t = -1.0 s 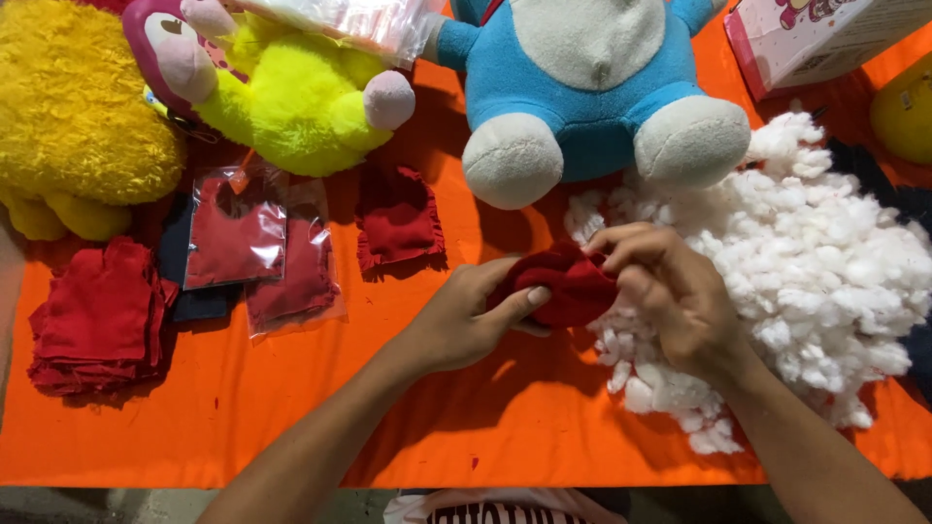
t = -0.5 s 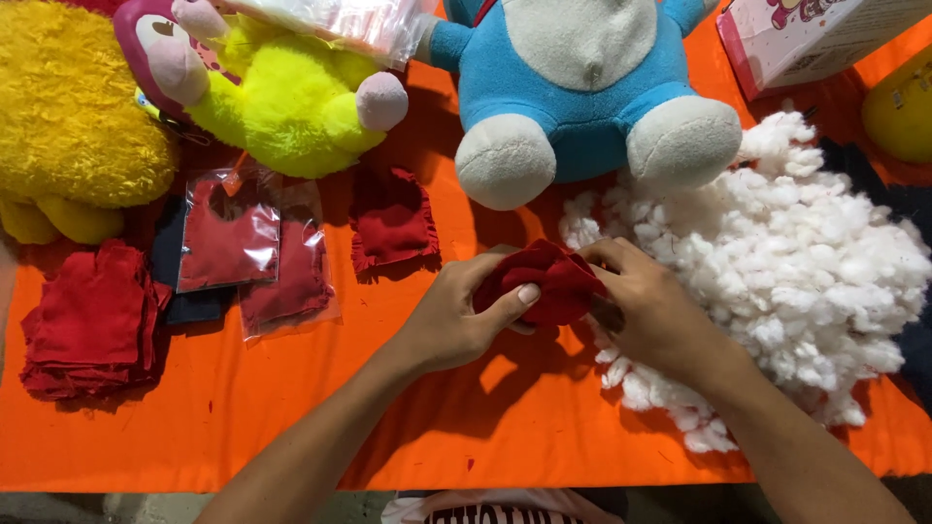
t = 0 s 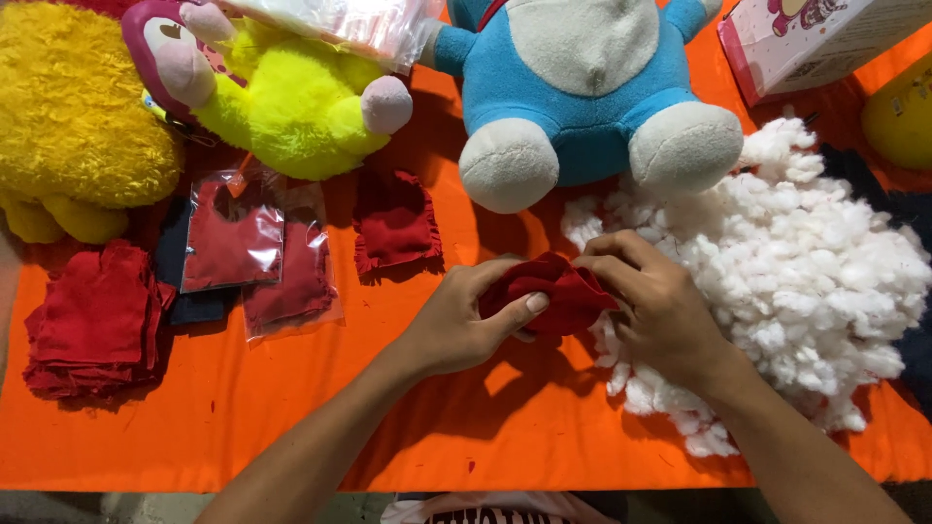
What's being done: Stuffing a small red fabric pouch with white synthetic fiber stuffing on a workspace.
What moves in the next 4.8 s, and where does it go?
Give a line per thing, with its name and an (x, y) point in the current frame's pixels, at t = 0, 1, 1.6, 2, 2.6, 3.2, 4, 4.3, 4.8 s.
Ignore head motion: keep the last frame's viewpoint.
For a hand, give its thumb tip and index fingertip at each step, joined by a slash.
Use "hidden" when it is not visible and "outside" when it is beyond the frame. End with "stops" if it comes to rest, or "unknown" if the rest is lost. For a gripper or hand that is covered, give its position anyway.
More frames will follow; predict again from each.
left hand: (548, 298)/(554, 288) (544, 302)/(551, 285) (543, 296)/(556, 281) (542, 294)/(556, 279) (545, 297)/(558, 279) (550, 312)/(563, 289) (543, 315)/(564, 287) (533, 312)/(557, 281) (540, 321)/(560, 280)
right hand: (582, 291)/(569, 268) (609, 246)/(590, 233) (600, 277)/(605, 262) (596, 296)/(587, 288) (574, 302)/(574, 287) (561, 324)/(568, 316) (564, 322)/(583, 322) (619, 294)/(618, 273) (589, 308)/(573, 262)

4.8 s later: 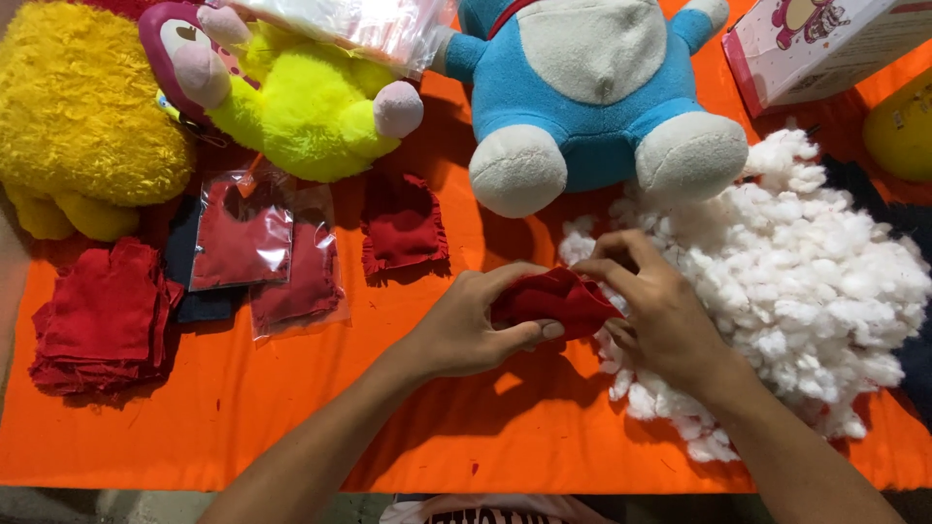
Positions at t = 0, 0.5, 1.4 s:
small tuft of white stuffing: (578, 242) (584, 263) (586, 262)
left hand: (547, 324)/(568, 284) (549, 322)/(570, 303) (550, 329)/(573, 306)
right hand: (594, 313)/(580, 267) (586, 298)/(577, 254) (598, 276)/(598, 259)

